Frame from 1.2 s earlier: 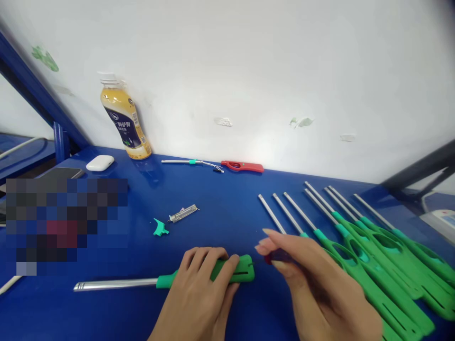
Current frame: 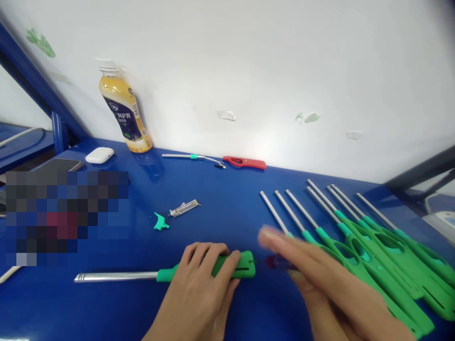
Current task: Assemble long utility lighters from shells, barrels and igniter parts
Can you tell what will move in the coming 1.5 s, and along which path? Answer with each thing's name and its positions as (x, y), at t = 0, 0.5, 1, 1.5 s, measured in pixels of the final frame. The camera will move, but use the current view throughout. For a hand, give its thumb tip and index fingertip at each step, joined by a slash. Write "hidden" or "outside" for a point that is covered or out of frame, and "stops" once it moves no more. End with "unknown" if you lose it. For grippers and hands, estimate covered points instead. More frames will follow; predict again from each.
right hand: (290, 259)/(269, 240) (279, 253)/(279, 238) (289, 256)/(273, 234) (281, 251)/(267, 238)

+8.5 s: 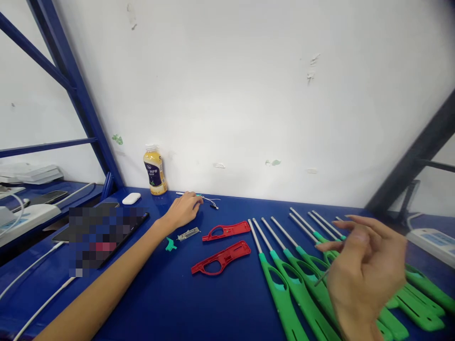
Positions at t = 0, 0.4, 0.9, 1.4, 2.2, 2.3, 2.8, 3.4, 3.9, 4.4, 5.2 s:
screwdriver with dark red handle: (333, 265) hidden hidden hidden (255, 284) (256, 283) (252, 271) (240, 268) (234, 269) stops
metal barrel with teal collar and wires: (199, 196) (198, 197) (197, 190) (196, 180) (201, 185) (201, 186) (201, 185) (200, 185) (201, 189) stops
right hand: (357, 226)/(350, 217) (340, 225)/(332, 217) (333, 225)/(327, 217) (244, 253)/(239, 252) (257, 275)/(254, 283) (258, 274)/(255, 282) (250, 265)/(242, 252) (234, 268)/(233, 261) (234, 268)/(225, 259) (233, 266)/(221, 257) (235, 269)/(219, 258)

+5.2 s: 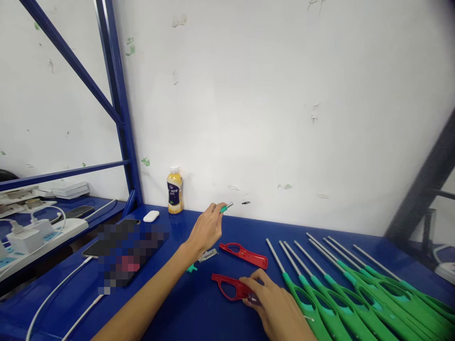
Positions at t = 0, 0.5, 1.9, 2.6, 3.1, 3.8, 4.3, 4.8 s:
screwdriver with dark red handle: (254, 298) (253, 300) (256, 300) hidden hidden (264, 329) (268, 312) (276, 318)
red lighter shell half: (237, 289) (237, 290) (237, 293) hidden hidden (244, 335) stops
metal barrel with teal collar and wires: (224, 208) (225, 212) (219, 217) (189, 323) (199, 333) (199, 328) stops
left hand: (230, 218)/(227, 208) (231, 218)/(228, 210) (231, 219)/(228, 211) (197, 323)/(205, 314) (190, 334)/(212, 323) (183, 330)/(214, 326) (187, 328)/(214, 324) (188, 327)/(213, 325)

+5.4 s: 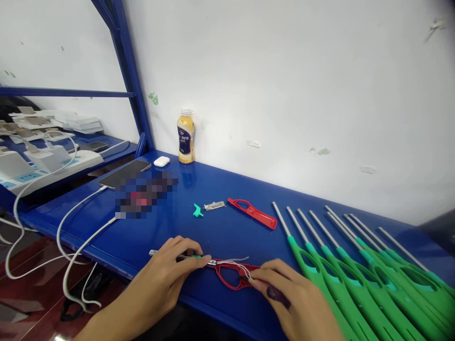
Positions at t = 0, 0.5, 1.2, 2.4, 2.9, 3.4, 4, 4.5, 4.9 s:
screwdriver with dark red handle: (278, 296) (271, 304) (274, 306) hidden hidden (279, 300) (275, 304) (277, 307) (277, 313)
red lighter shell half: (241, 276) (242, 276) (243, 275) hidden hidden (251, 273) (248, 278) (249, 282) (248, 286)
metal barrel with teal collar and wires: (198, 259) (198, 263) (194, 258) (200, 259) (199, 260) (199, 260) (198, 263) (199, 266) (198, 270)
teal plastic trigger: (198, 210) (198, 210) (197, 217) (237, 274) hidden hidden (239, 275) (240, 278) (239, 281)
left hand: (187, 259)/(213, 262) (193, 260)/(212, 250) (193, 212)/(199, 212) (222, 261)/(233, 268) unknown
right hand: (259, 279)/(247, 279) (277, 292)/(246, 278) (265, 288)/(248, 276) unknown

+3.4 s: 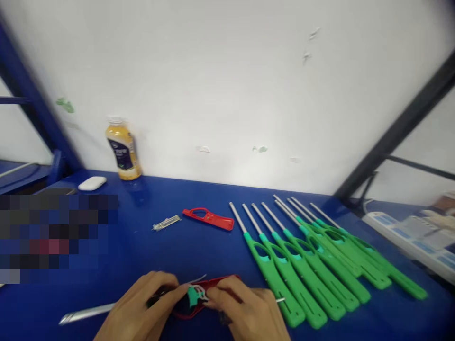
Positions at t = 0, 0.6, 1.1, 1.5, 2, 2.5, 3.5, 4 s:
screwdriver with dark red handle: (227, 317) (222, 326) (223, 328) (225, 334) (226, 336) (225, 336) (261, 314) hidden
red lighter shell half: (206, 294) (200, 302) (201, 307) (201, 313) (202, 312) (202, 311) (206, 312) (206, 312)
metal barrel with teal collar and wires: (146, 302) (144, 307) (145, 311) (144, 317) (143, 318) (143, 317) (133, 321) (133, 321)
teal plastic trigger: hidden (191, 303) (191, 307) (191, 310) stops
right hand: (212, 303)/(206, 299) (214, 307)/(206, 304) (218, 304)/(206, 307) (217, 309)/(207, 308) (223, 308)/(208, 311) (231, 308)/(205, 315) unknown

